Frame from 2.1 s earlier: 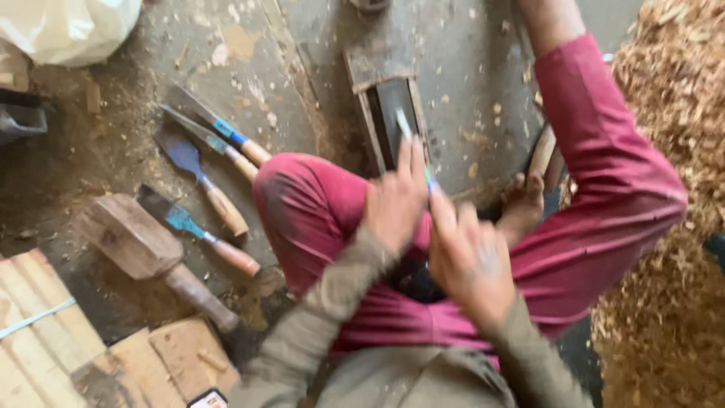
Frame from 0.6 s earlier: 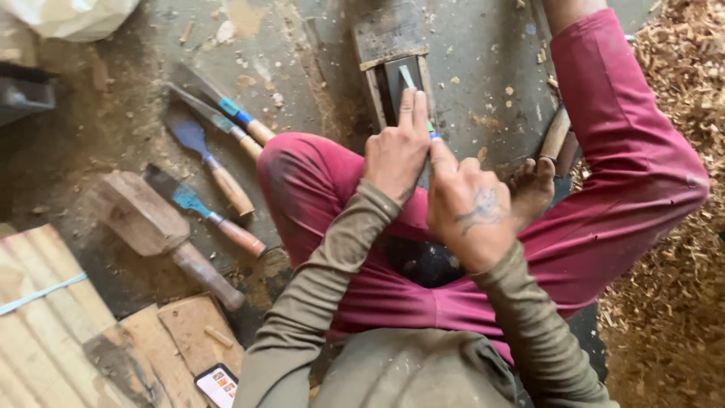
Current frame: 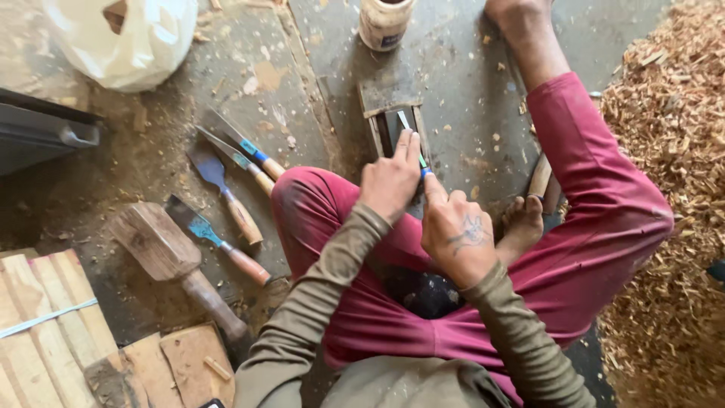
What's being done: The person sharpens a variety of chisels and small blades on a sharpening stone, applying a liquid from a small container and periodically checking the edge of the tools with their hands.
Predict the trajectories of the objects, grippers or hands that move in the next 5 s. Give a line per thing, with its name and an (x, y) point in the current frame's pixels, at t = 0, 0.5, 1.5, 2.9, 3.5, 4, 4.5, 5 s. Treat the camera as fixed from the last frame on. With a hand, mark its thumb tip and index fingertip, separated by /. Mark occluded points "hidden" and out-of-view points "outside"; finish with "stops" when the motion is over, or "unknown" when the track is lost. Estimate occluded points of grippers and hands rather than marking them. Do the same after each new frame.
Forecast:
narrow chisel with green blade, blue band and wooden handle: (425, 170) (522, 228) (525, 231) (486, 242) (445, 229) (441, 185) (456, 215) (431, 145)
grey rectangular sharpening stone: (401, 145) (419, 144) (415, 134) stops
left hand: (409, 163)/(411, 130) (416, 130)/(422, 128) (428, 137)/(391, 136) (396, 162)/(385, 176) (448, 252)/(435, 193) (431, 202)/(430, 152) (448, 221)/(442, 191) (425, 157)/(422, 123)
right hand: (435, 211)/(433, 173) (525, 266)/(540, 235) (529, 265)/(542, 236) (499, 286)/(504, 247) (449, 272)/(451, 233) (436, 218)/(439, 185) (463, 249)/(457, 216) (434, 178)/(431, 144)

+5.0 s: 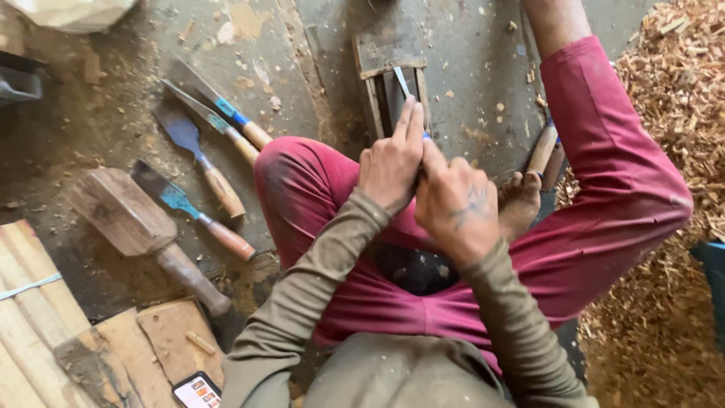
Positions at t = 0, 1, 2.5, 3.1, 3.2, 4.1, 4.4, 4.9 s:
narrow chisel with green blade, blue band and wooden handle: (425, 135) (434, 146) (447, 222) (445, 220) (444, 230) (438, 158) (439, 233) (450, 220)
left hand: (414, 145)/(414, 105) (427, 153)/(422, 110) (437, 231)/(433, 193) (432, 224)/(429, 186) (436, 236)/(431, 196) (426, 162)/(425, 130) (430, 233)/(428, 197) (436, 222)/(437, 185)
right hand: (428, 176)/(429, 138) (442, 199)/(442, 152) (452, 273)/(452, 228) (447, 268)/(447, 223) (446, 276)/(449, 231) (444, 206)/(443, 164) (450, 281)/(445, 236) (458, 273)/(456, 229)

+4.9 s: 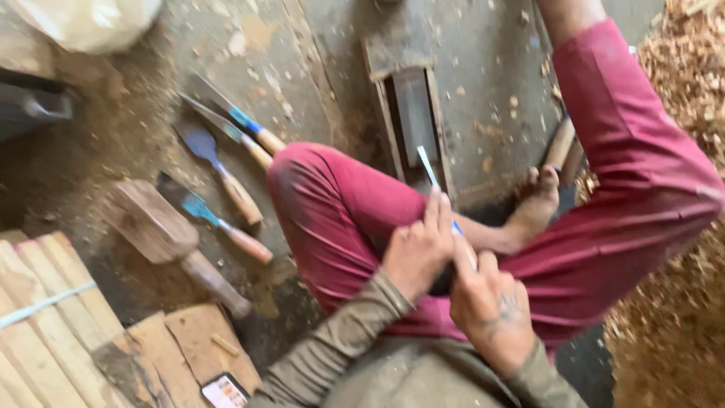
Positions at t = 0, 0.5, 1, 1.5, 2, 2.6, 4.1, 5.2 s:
narrow chisel with green blade, blue band and wooden handle: (454, 226) (457, 215) (449, 189) (438, 164) (462, 287) (452, 236) (447, 219) (438, 229)
left hand: (442, 227)/(441, 191) (445, 221)/(442, 185) (439, 194)/(434, 157) (428, 171)/(428, 133) (457, 264)/(449, 251) (505, 240)/(489, 226) (499, 238)/(455, 240) (494, 233)/(453, 233)
right hand: (463, 278)/(460, 234) (466, 273)/(464, 225) (459, 238)/(455, 198) (456, 211)/(451, 173) (501, 310)/(456, 288) (459, 290)/(456, 259) (450, 262)/(454, 238) (443, 262)/(446, 238)

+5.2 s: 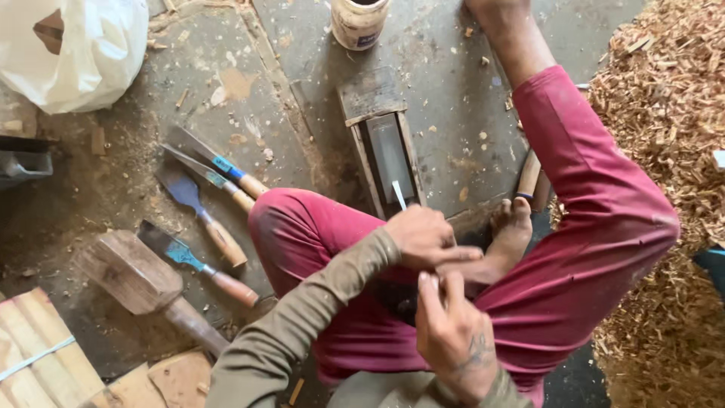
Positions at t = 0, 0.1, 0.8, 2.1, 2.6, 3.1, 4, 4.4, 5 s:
narrow chisel with green blade, blue band and wooden handle: (420, 249) (419, 224) (418, 229) (418, 196) (417, 198) (419, 206) (422, 244) (411, 185) (435, 235)
left hand: (476, 250)/(437, 249) (472, 228)/(430, 229) (466, 222)/(455, 221) (477, 201)/(428, 202) (472, 196)/(459, 192) (475, 204)/(427, 204) (478, 246)/(442, 239) (461, 176)/(450, 168) (482, 222)/(446, 228)
right hand: (425, 285)/(427, 261) (421, 267)/(423, 247) (418, 264)/(421, 247) (414, 239)/(418, 225) (415, 241)/(417, 228) (417, 253)/(420, 232) (415, 286)/(416, 263) (405, 230)/(407, 217) (434, 277)/(437, 269)

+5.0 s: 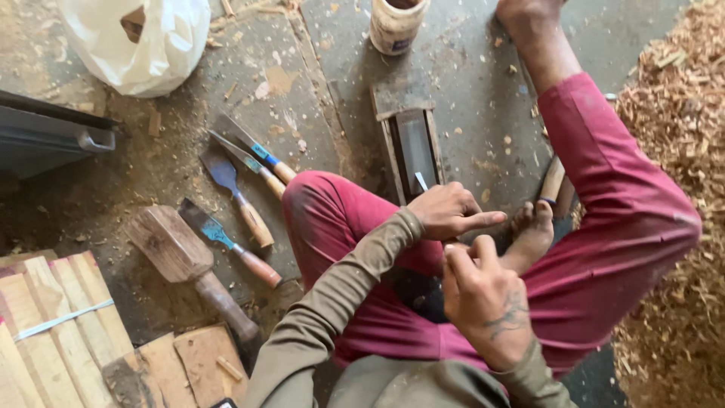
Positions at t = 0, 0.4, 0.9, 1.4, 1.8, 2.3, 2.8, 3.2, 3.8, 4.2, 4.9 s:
narrow chisel with green blade, blue band and wooden handle: (449, 230) (443, 247) (433, 200) (433, 190) (428, 194) (421, 238) (438, 238) (445, 246) (447, 231) (448, 214) (444, 239)
left hand: (495, 220)/(460, 229) (480, 278)/(481, 276) (469, 222)/(455, 232) (471, 210)/(458, 221) (451, 221)/(448, 225) (444, 254)/(445, 256) (456, 257)/(451, 260) (468, 270)/(466, 272) (471, 263)/(473, 260) (474, 241)/(475, 231) (466, 271)/(472, 266)
right hand: (447, 264)/(450, 256) (449, 295)/(459, 283) (436, 251)/(446, 248) (439, 236)/(447, 245) (438, 249)/(441, 255) (441, 281)/(446, 260) (446, 278)/(448, 268) (450, 279)/(454, 272) (468, 294)/(468, 271) (462, 266)/(462, 253) (466, 299)/(466, 280)

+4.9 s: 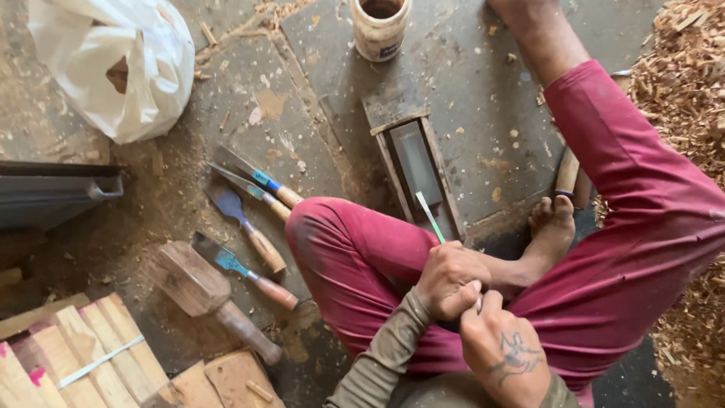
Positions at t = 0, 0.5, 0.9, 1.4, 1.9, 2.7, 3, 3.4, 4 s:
narrow chisel with green blade, blue band and wooden handle: (451, 255) (443, 240) (435, 192) (433, 217) (440, 229) (447, 209) (455, 244) (450, 240) (450, 241)
left hand: (475, 289)/(482, 281) (468, 264)/(480, 253) (456, 217)/(462, 215) (453, 242)/(455, 240) (459, 255)/(466, 248) (471, 232)/(465, 232) (483, 277)/(482, 269) (474, 285)/(472, 268) (474, 278)/(479, 267)
right hand: (477, 317)/(476, 297) (455, 297)/(452, 282) (456, 252)/(459, 249) (451, 273)/(454, 266) (450, 286)/(448, 276) (458, 266)/(465, 261) (471, 296)/(478, 287) (466, 302)/(467, 290) (465, 306)/(467, 298)

